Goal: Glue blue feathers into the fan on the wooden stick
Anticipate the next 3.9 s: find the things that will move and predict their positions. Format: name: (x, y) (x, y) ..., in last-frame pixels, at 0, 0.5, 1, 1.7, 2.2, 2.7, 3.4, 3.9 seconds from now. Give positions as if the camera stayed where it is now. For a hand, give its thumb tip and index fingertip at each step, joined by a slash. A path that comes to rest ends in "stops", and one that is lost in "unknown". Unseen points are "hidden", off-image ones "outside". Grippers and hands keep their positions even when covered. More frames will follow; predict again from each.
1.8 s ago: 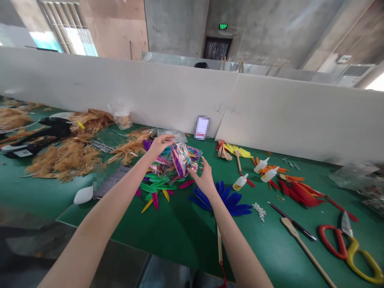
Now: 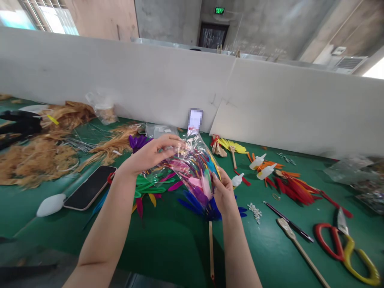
clear bag of multicoloured feathers: (195, 170) (192, 171) (210, 170) (200, 167) (201, 164) (202, 162) (200, 163) (200, 165)
left hand: (177, 149)/(186, 149) (178, 155)/(187, 152) (188, 157)/(193, 152) (187, 145)/(181, 151) (183, 146)/(187, 144) (180, 143)/(179, 148) (182, 145)/(179, 156) (182, 142)/(185, 149)
right hand: (214, 175)/(213, 167) (207, 177)/(212, 169) (211, 175)/(202, 182) (200, 176)/(199, 169) (208, 169)/(205, 168) (208, 173)/(208, 168) (204, 175)/(205, 170) (205, 174)/(207, 165)

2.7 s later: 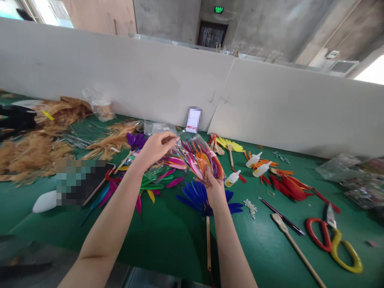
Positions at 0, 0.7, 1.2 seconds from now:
left hand: (179, 140)/(178, 144) (182, 142)/(178, 152) (181, 139)/(184, 146)

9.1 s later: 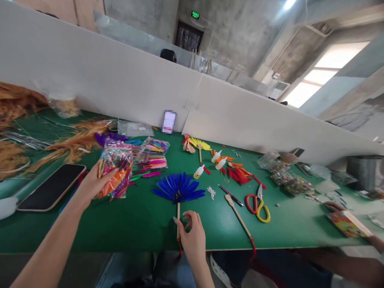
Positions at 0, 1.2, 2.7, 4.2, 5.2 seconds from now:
blue feather fan on wooden stick: (179, 193) (175, 185) (176, 187) (153, 194) (178, 179)
left hand: (121, 168)/(110, 159) (174, 193)/(176, 200) (177, 195)/(177, 199) (156, 202)/(158, 223) (177, 187)/(177, 194)
right hand: (178, 219)/(184, 219) (176, 216)/(173, 218) (193, 197)/(190, 203) (202, 224)/(198, 219) (182, 199)/(178, 192)

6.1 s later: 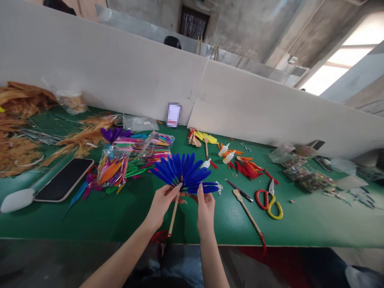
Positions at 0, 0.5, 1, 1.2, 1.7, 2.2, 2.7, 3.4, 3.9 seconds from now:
right hand: (200, 185)/(196, 184) (206, 181)/(202, 187) (205, 179)/(203, 190) (205, 178)/(202, 183) (203, 177)/(201, 179) (214, 178)/(205, 178) (197, 199)/(184, 195) (180, 202)/(185, 192) (195, 197)/(191, 205)

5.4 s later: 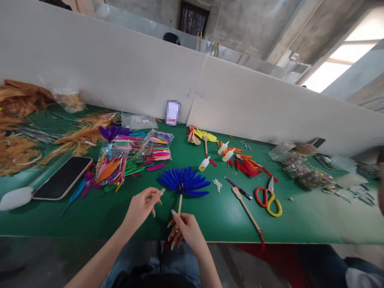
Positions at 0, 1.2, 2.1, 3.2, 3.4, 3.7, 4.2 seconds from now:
left hand: (164, 193)/(162, 197) (181, 186)/(182, 182) (180, 201)/(180, 205) (186, 213)/(188, 200) (188, 218)/(194, 206) (188, 217)/(191, 202) (188, 217)/(188, 199)
right hand: (173, 209)/(171, 225) (190, 211)/(186, 215) (223, 198)/(202, 184) (218, 210)/(193, 182) (228, 215)/(202, 178) (230, 217)/(207, 178) (231, 215)/(211, 177)

